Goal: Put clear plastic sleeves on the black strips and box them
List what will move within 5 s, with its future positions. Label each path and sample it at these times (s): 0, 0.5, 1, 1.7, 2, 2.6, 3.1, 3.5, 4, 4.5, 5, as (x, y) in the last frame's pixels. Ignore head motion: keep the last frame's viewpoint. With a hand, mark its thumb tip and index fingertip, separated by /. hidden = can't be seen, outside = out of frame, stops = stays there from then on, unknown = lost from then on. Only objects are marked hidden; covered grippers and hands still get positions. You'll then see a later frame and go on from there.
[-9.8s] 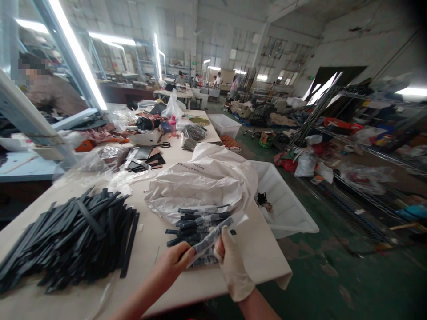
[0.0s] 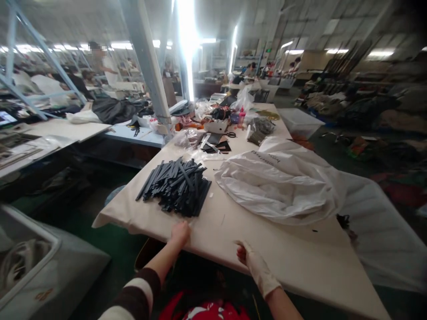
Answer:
clear plastic sleeve: (183, 233) (215, 233) (219, 220) (234, 191) (231, 205) (248, 192) (243, 210) (254, 202) (252, 203) (255, 200) (249, 206)
black strip: hidden hidden hidden hidden hidden (227, 192) (235, 196) (233, 209) (230, 211) stops
left hand: (193, 230)/(190, 227) (221, 216)/(219, 222) (222, 199)/(223, 205) (191, 172)/(187, 165) (186, 173)/(183, 166) (231, 201)/(228, 205) (235, 205)/(233, 210) (228, 216)/(227, 223) (221, 218)/(221, 224) (223, 218)/(225, 221) (222, 213)/(220, 221)
right hand: (240, 241)/(235, 244) (227, 222)/(220, 225) (219, 214)/(215, 217) (226, 201)/(223, 208) (226, 200)/(226, 206) (233, 195)/(233, 204) (240, 207)/(237, 212) (256, 197)/(255, 203) (254, 198)/(253, 200) (258, 193)/(257, 200) (242, 201)/(242, 207)

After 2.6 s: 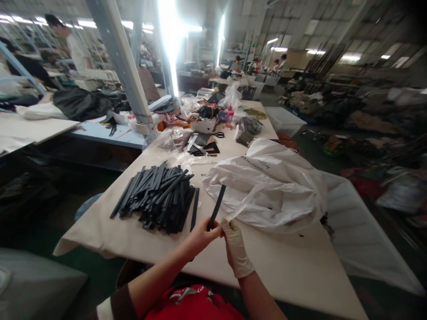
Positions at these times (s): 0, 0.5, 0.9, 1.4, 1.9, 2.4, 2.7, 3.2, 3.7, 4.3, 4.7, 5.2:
clear plastic sleeve: (239, 209) (234, 230) (245, 221) (244, 222) (247, 219) (241, 226) (235, 224) (238, 233) (223, 233) stops
black strip: (216, 208) (226, 213) (225, 232) (221, 234) (224, 233) (221, 234) (224, 230) (232, 237) (225, 232) stops
clear plastic sleeve: hidden hidden hidden hidden hidden hidden hidden hidden hidden (261, 189) (246, 209) (244, 209)
left hand: (221, 227)/(217, 231) (225, 233)/(223, 238) (217, 250)/(216, 259) (209, 251)/(209, 256) (211, 251)/(214, 251) (210, 246)/(208, 254) (213, 239)/(214, 233) (221, 240)/(215, 247) (222, 232)/(218, 239) (263, 190)/(264, 193) (245, 205)/(251, 204) (197, 204)/(200, 200)
right hand: (223, 219)/(223, 229) (231, 236)/(228, 240) (249, 222)/(247, 228) (247, 224)/(246, 224) (251, 217)/(249, 224) (233, 229)/(233, 234) (218, 235)/(216, 240) (235, 228)/(221, 225) (243, 237)/(234, 239) (269, 212)/(263, 214) (246, 210)/(243, 218) (246, 206)/(243, 216)

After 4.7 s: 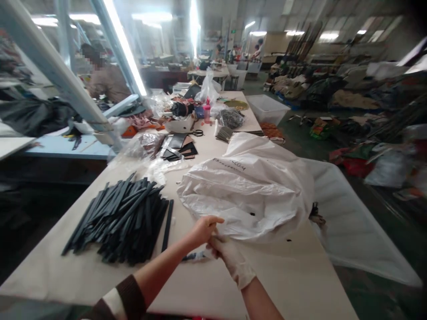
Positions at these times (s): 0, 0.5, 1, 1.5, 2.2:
black strip: (167, 225) (172, 217) (189, 252) (185, 260) (195, 250)
clear plastic sleeve: (215, 231) (209, 235) (206, 236) (205, 255) (186, 264)
left hand: (214, 225)/(223, 222) (164, 227)/(169, 221) (159, 284)/(167, 279) (145, 304)/(156, 297) (156, 290)/(164, 274)
right hand: (211, 237)/(209, 246) (211, 231)/(208, 244) (210, 224)/(202, 232) (210, 244)/(204, 256) (164, 286)/(162, 288)

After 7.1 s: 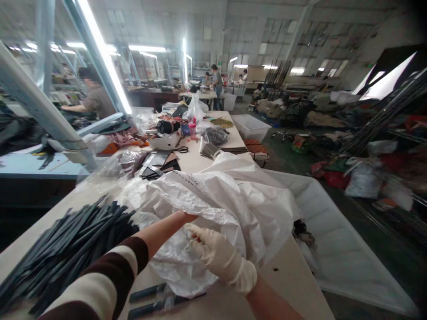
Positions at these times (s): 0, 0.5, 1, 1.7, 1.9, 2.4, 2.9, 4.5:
large white plastic bag: (215, 207) (216, 219) (213, 223) stops
clear plastic sleeve: hidden hidden (171, 272) (146, 280) (148, 270) (111, 287) (133, 285) outside
black strip: hidden hidden hidden (73, 247) (82, 238) (100, 284) outside outside

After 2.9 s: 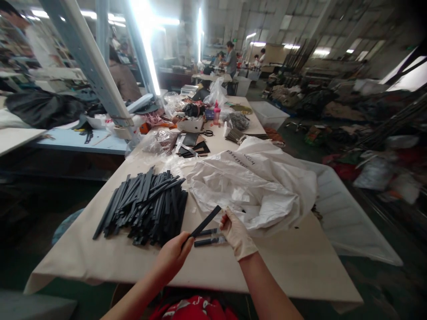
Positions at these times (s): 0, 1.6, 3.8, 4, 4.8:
clear plastic sleeve: (224, 209) (224, 252) hidden hidden (209, 248)
black strip: (204, 224) (227, 250) hidden hidden (213, 257)
pair of black strips: hidden hidden hidden (144, 186) (202, 196)
left hand: (193, 240)/(191, 248) (213, 253)/(211, 262) unknown
right hand: (226, 208)/(226, 213) (233, 239)/(222, 236) (211, 195)/(209, 192) (208, 201)/(207, 209) (215, 215)/(215, 220)

